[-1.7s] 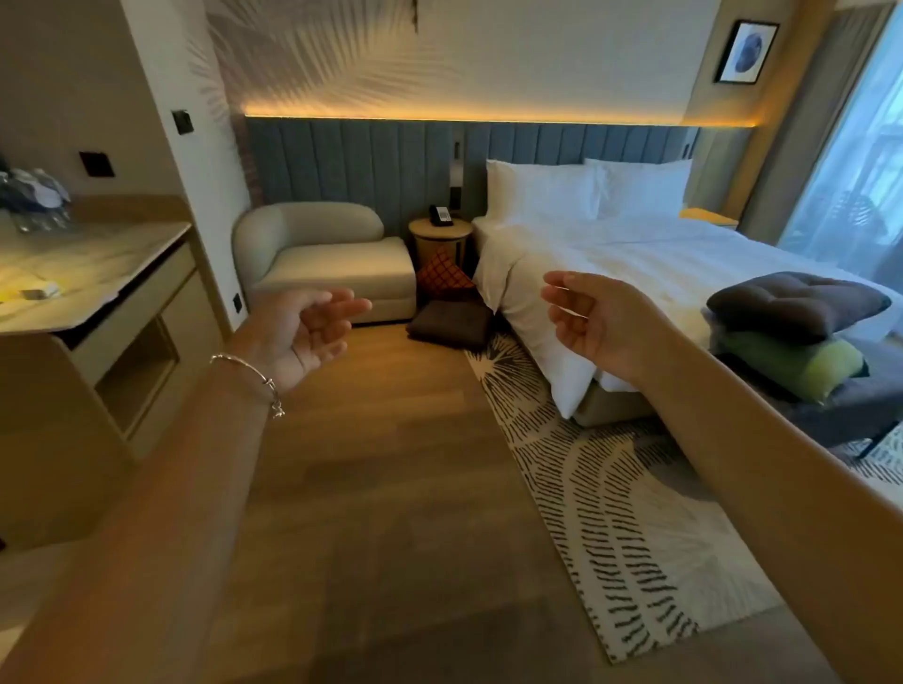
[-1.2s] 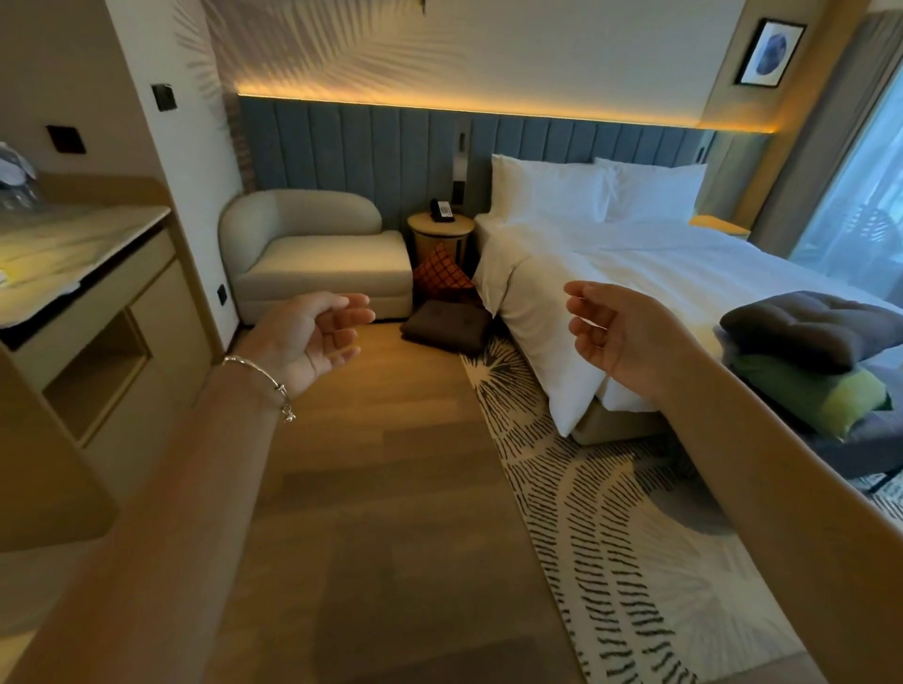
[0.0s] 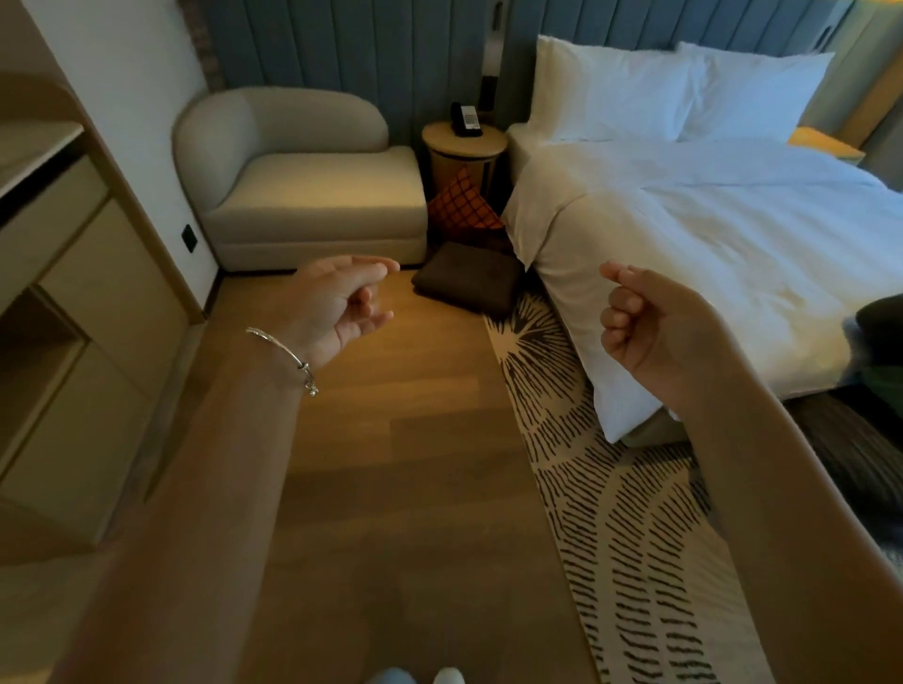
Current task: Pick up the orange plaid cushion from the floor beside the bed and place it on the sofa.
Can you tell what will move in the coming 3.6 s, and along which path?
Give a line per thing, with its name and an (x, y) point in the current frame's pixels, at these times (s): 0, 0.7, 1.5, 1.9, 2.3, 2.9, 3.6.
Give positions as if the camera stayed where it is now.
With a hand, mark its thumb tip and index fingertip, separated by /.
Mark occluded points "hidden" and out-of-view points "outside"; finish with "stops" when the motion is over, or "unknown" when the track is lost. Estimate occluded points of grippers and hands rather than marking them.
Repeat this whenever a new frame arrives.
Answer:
left hand: (387, 270)/(400, 268) (360, 157)/(365, 150) (394, 99)/(399, 93) (398, 82)/(402, 77) (414, 80)/(416, 74) (413, 94)/(415, 90) (423, 169)/(425, 166)
right hand: (613, 274)/(597, 268) (505, 163)/(492, 154) (490, 98)/(484, 92) (500, 88)/(494, 81) (506, 86)/(501, 81) (489, 102)/(486, 99) (469, 172)/(473, 174)

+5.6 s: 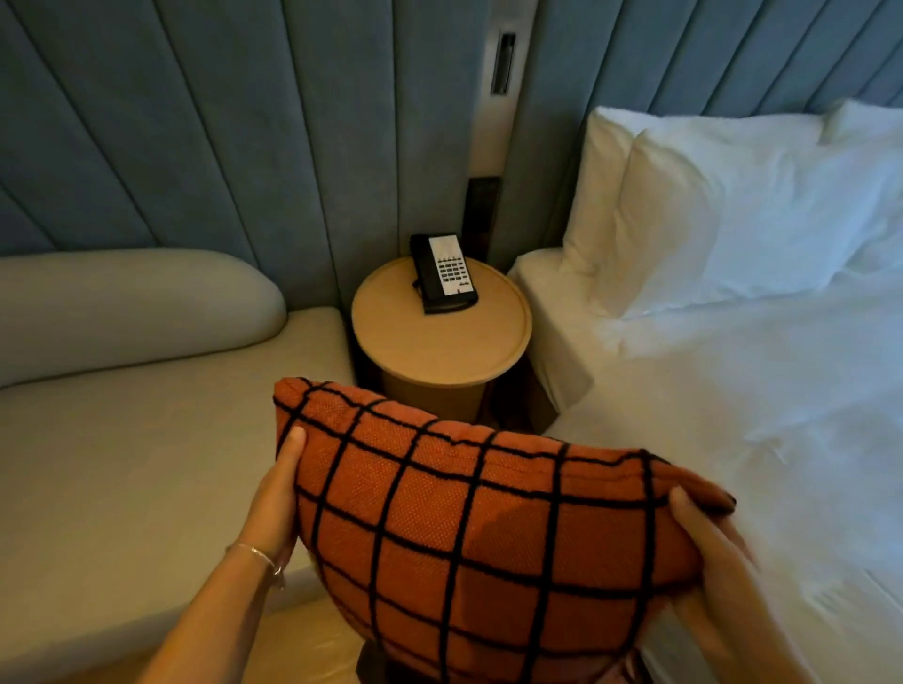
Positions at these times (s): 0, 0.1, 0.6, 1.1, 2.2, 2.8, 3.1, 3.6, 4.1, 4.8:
orange plaid cushion: (480, 543) (483, 518) (313, 522) outside outside outside outside outside (4, 389) (14, 380)
left hand: (308, 424)/(331, 423) (282, 413)/(308, 417) outside unknown
right hand: (663, 501)/(644, 482) (687, 464)/(675, 451) (576, 409)/(510, 398) outside outside outside outside outside outside/(16, 300) outside

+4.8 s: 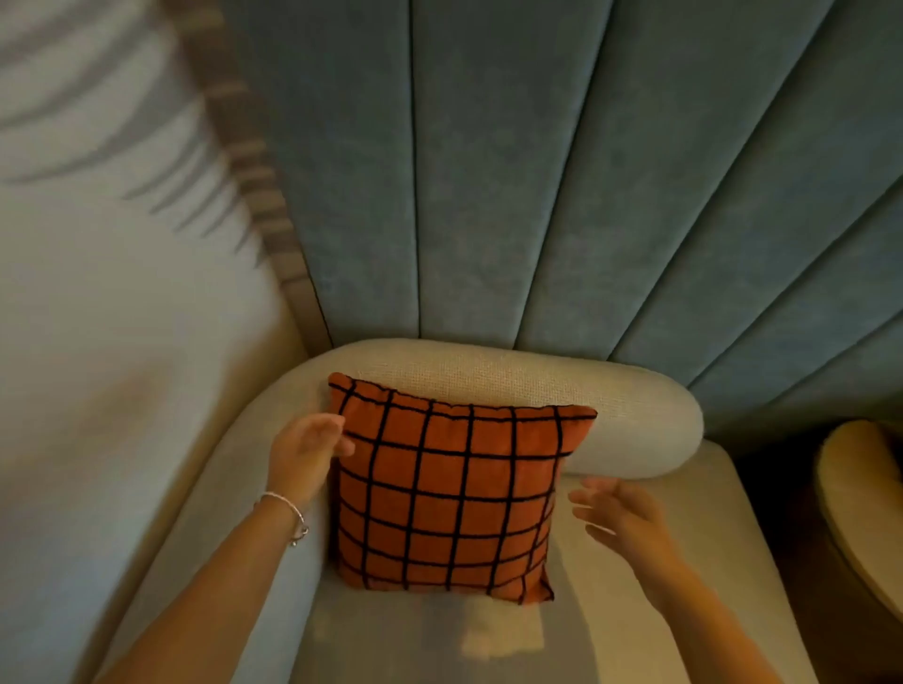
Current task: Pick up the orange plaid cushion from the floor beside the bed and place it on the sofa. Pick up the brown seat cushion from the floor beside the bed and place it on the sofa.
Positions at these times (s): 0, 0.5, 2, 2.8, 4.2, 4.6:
left hand: (340, 421)/(347, 421) (315, 594)/(335, 588) unknown
right hand: (586, 493)/(578, 490) (655, 634)/(641, 629) unknown

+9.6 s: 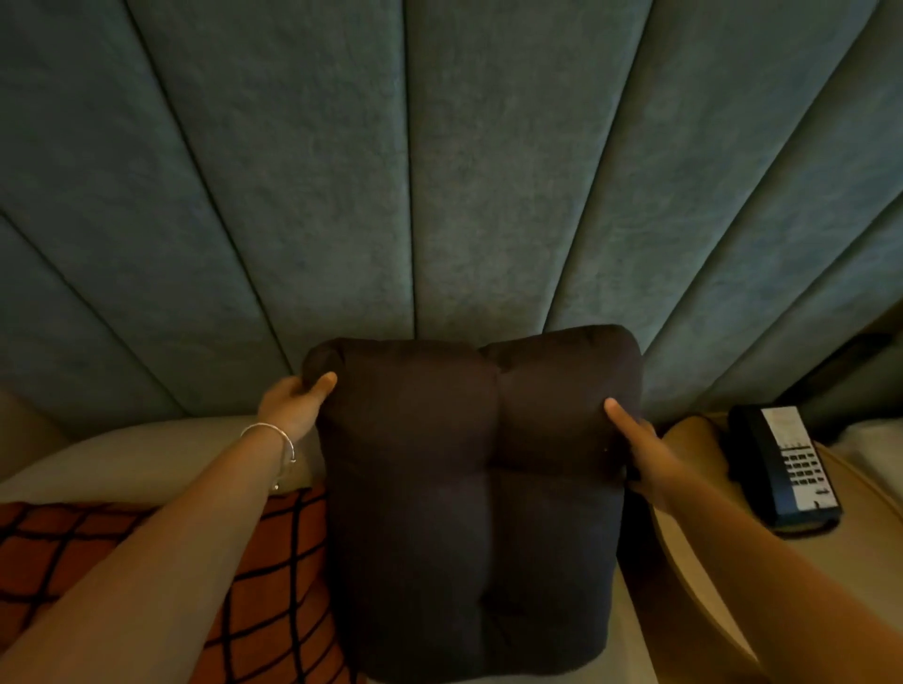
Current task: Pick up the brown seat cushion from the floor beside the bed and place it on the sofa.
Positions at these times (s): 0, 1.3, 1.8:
left hand: (331, 370)/(325, 388) (333, 370)/(316, 406) (333, 372)/(315, 408)
right hand: (601, 397)/(606, 410) (602, 436)/(604, 457) (624, 427)/(607, 435)

